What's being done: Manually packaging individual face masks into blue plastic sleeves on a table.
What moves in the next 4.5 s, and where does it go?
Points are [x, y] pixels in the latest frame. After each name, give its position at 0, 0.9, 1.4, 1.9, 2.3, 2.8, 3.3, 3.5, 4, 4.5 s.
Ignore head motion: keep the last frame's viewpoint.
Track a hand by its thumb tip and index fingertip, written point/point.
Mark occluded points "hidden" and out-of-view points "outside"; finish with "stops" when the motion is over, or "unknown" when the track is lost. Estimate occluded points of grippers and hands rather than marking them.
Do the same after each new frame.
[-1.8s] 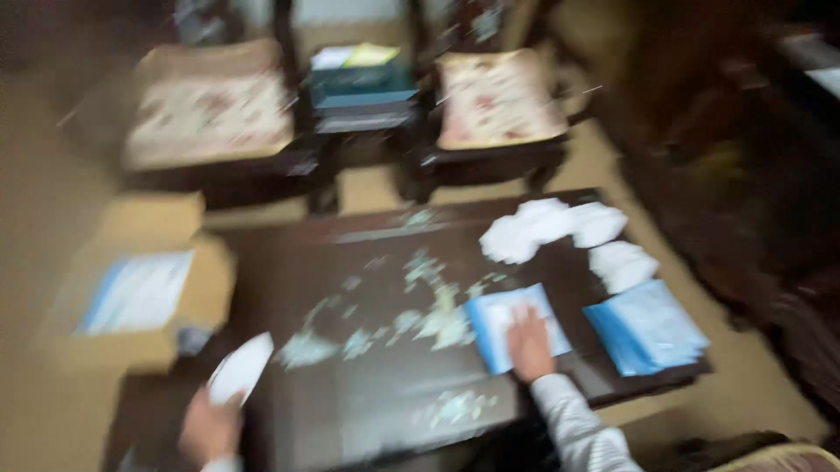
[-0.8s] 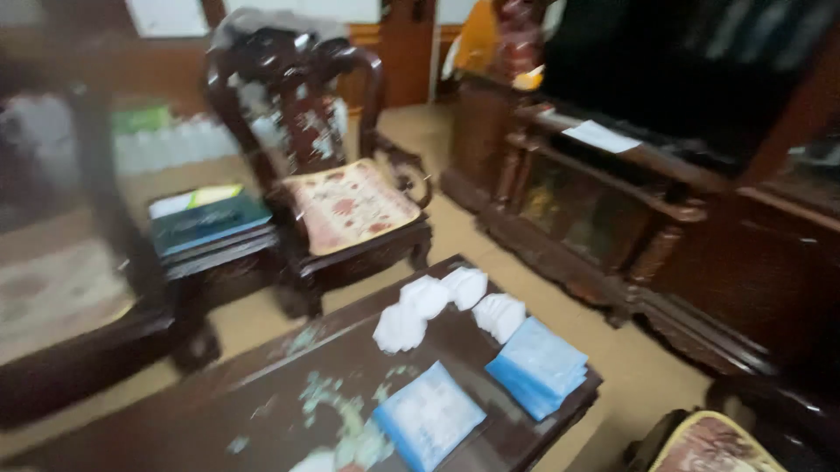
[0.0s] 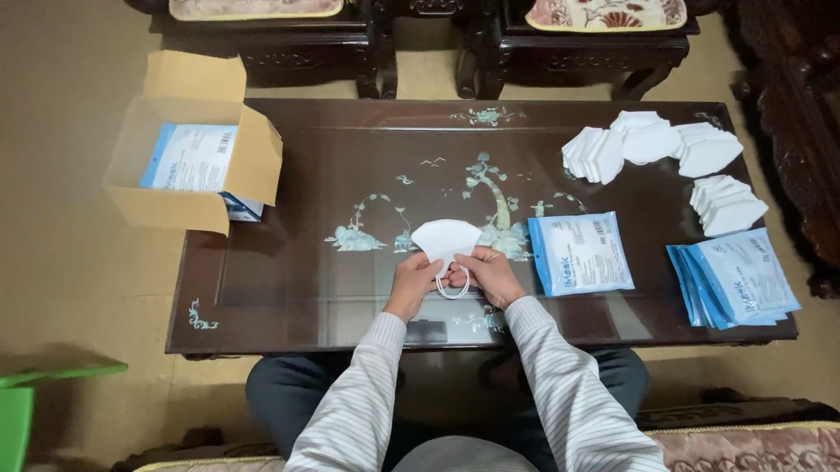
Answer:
white folded face mask: [446, 241] [445, 256] [447, 260] [448, 262] [474, 267] [442, 272] hidden hidden hidden hidden
blue plastic sleeve: [580, 253] [580, 253] [584, 254] [584, 254] [519, 257] [472, 269] [476, 265] [475, 262] [470, 257] [469, 248]
left hand: [444, 260]/[441, 259] [443, 251]/[436, 250] [447, 255]/[441, 254] [444, 256]/[441, 255] [471, 268]/[466, 269] [430, 243]/[450, 256] [483, 254]/[473, 253] [484, 260]/[472, 256] [466, 257]/[458, 254] [450, 272]/[435, 267]
right hand: [450, 258]/[451, 257] [483, 246]/[487, 240] [541, 258]/[563, 244] [558, 258]/[564, 252] [502, 270]/[506, 265] [487, 263]/[499, 238] [484, 267]/[501, 237] [483, 267]/[498, 237] [483, 265]/[485, 243] [480, 250]/[488, 229]

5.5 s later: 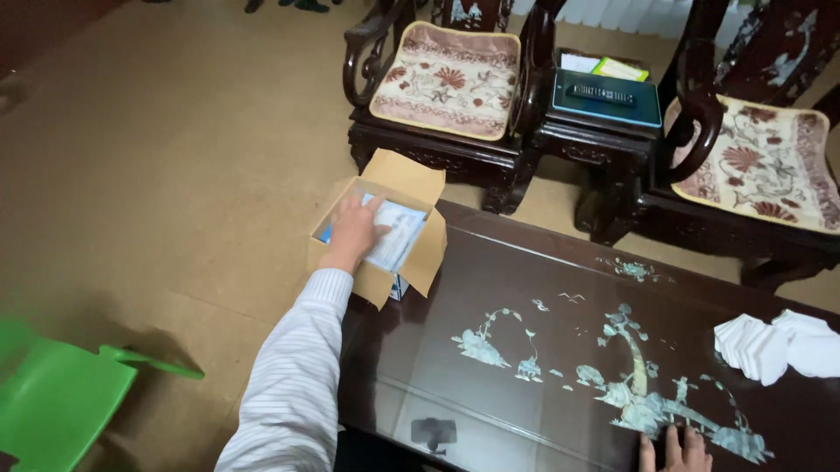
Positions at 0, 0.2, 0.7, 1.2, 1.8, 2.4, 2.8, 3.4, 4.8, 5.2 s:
stack of white face masks: [751, 347] [751, 347] [751, 347] [751, 347] [729, 337] [705, 342] [688, 379] [589, 384] [420, 332] [420, 332]
white folded face mask: hidden hidden hidden hidden hidden hidden hidden hidden [529, 371] [582, 378]
left hand: [386, 231]/[380, 196] [397, 254]/[398, 232] [380, 256]/[382, 231] [502, 365]/[492, 341] [504, 364]/[495, 344] [503, 364]/[494, 344] [505, 365]/[493, 344] [583, 392]/[550, 370] [508, 371]/[499, 360] [572, 393]/[564, 390]
right hand: [642, 441]/[661, 428] [646, 435]/[673, 423] [639, 437]/[665, 424] [704, 435]/[713, 419] [735, 364]/[731, 350] [706, 350]/[695, 310] [679, 386]/[693, 358] [591, 383]/[589, 382] [652, 418]/[660, 406] [583, 393]/[582, 401]

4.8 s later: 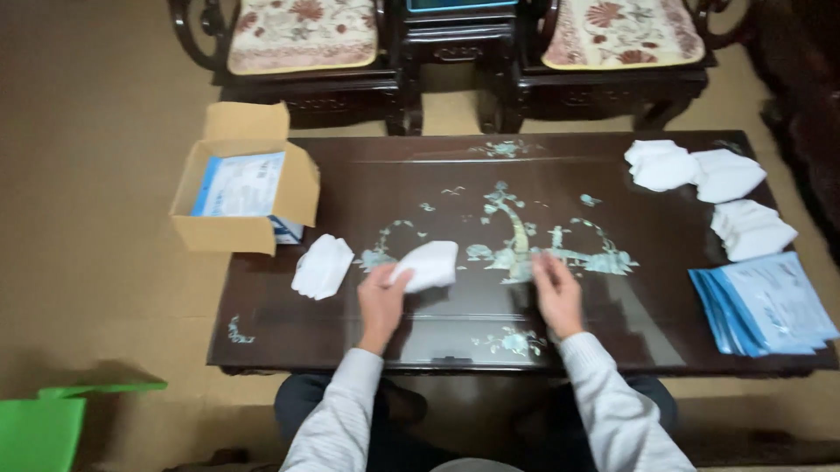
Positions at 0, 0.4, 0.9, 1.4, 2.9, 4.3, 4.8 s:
white folded face mask: [427, 266] [480, 258] [476, 264] [475, 263] [465, 288] stops
left hand: [408, 272]/[399, 266] [471, 272]/[469, 273] [471, 276]/[471, 279] [469, 280]/[470, 277] stops
right hand: [534, 267]/[542, 256] [484, 269]/[486, 276] [481, 276]/[483, 281] [486, 281]/[483, 279] [720, 332]/[749, 325] [733, 326]/[752, 313] [746, 326]/[742, 332]

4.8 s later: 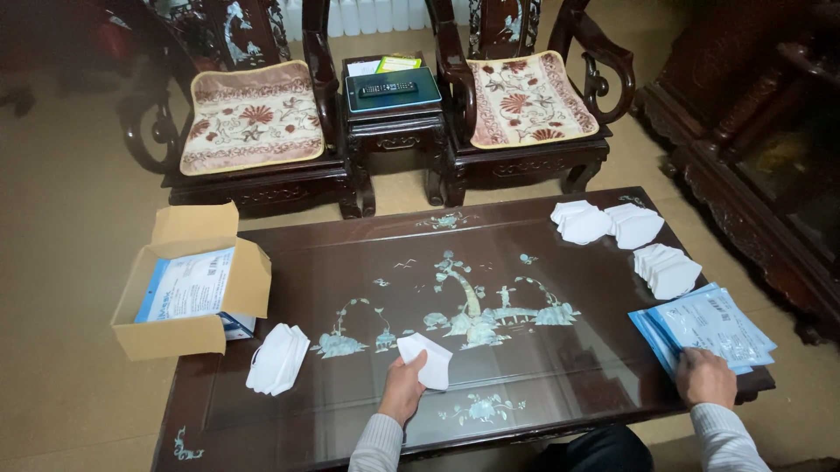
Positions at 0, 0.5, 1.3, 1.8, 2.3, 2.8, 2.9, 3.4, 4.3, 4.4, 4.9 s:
blue plastic sleeve: [713, 329] [591, 284] [530, 312] [603, 284] [490, 312] [487, 305] [485, 306] [485, 307] [456, 345] [447, 342] [442, 338]
left hand: [425, 352]/[426, 348] [423, 352]/[427, 349] [431, 353]/[426, 351] [426, 352]/[429, 349] [423, 352]/[428, 350] [423, 353]/[427, 350] [422, 353]/[426, 349] [428, 351]/[429, 351] [415, 335]/[429, 348] [410, 332]/[427, 345] [453, 330]/[442, 329]
right hand: [685, 356]/[684, 362] [594, 314]/[603, 312] [491, 347]/[514, 312] [612, 313]/[615, 302] [472, 335]/[480, 326] [470, 333]/[483, 305] [468, 339]/[480, 310] [466, 347]/[476, 326] [452, 358]/[454, 354] [463, 345]/[466, 328] [471, 346]/[474, 319]

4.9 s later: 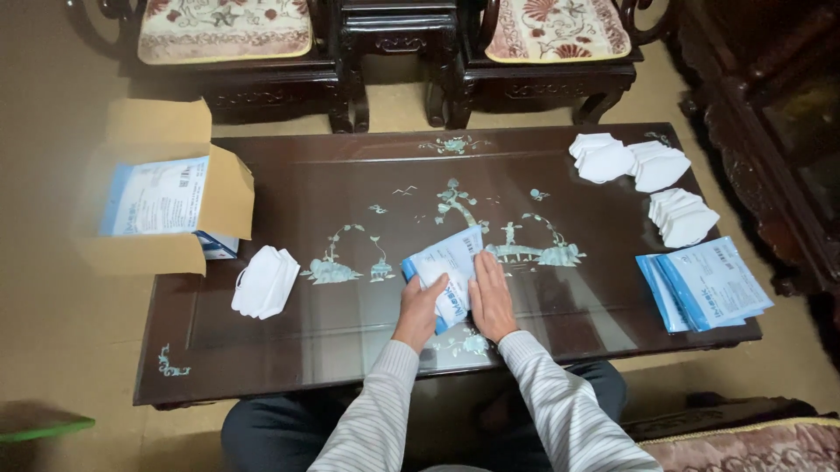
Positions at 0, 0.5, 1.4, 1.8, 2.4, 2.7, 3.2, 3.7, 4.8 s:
blue plastic sleeve: [445, 274] [446, 283] [450, 295] [453, 293] [472, 281] [538, 263] stops
white folded face mask: hidden hidden hidden hidden hidden hidden hidden [269, 278] [421, 258]
left hand: [458, 266]/[443, 262] [449, 280]/[420, 272] [433, 293]/[423, 301] [433, 286]/[429, 302] [404, 282]/[401, 276] [405, 283]/[403, 277] [267, 285]/[254, 277] [268, 291]/[242, 289] [416, 271]/[411, 274]
right hand: [471, 281]/[477, 254] [477, 272]/[489, 256] [445, 288]/[455, 264] [441, 292]/[448, 268] [448, 285]/[461, 259] [511, 263]/[525, 242] [515, 262]/[524, 245] [514, 262]/[524, 245] [428, 268]/[435, 278]

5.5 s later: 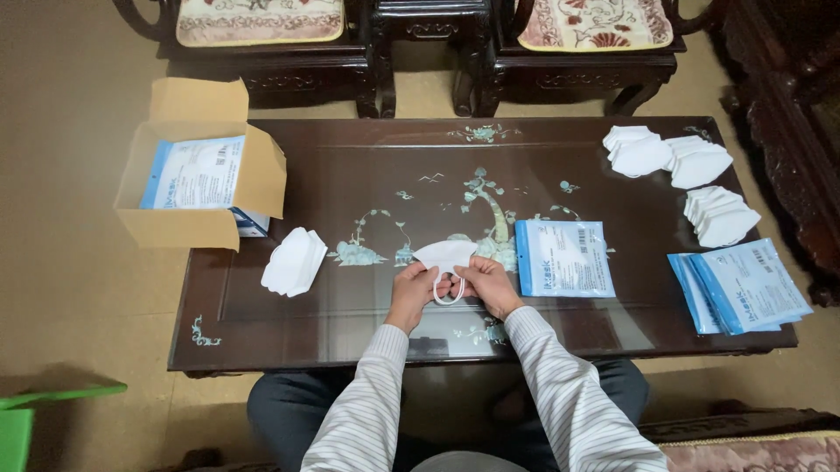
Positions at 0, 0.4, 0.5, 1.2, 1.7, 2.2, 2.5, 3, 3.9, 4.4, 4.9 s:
blue plastic sleeve: [564, 258] [564, 258] [564, 258] [565, 258] [520, 257] [485, 276] [476, 280] [477, 278] [476, 279] [476, 280] [554, 263]
white folded face mask: [445, 256] [451, 281] [446, 283] [441, 277] [459, 286] [447, 282] [438, 285] hidden hidden hidden hidden
left hand: [439, 267]/[439, 267] [436, 277]/[438, 271] [427, 262]/[435, 260] [439, 268]/[436, 266] [458, 275]/[454, 274] [454, 279]/[446, 279] [443, 266]/[434, 273] [475, 277]/[461, 276] [464, 277]/[457, 282] [429, 271]/[422, 273] [417, 274]/[416, 273]
right hand: [452, 268]/[456, 273] [465, 267]/[459, 263] [457, 270]/[460, 263] [523, 263]/[544, 250] [498, 275]/[500, 270] [462, 290]/[467, 287] [474, 276]/[483, 251] [475, 281]/[481, 252] [466, 285]/[470, 258] [457, 287]/[467, 259] [538, 263]/[548, 242]

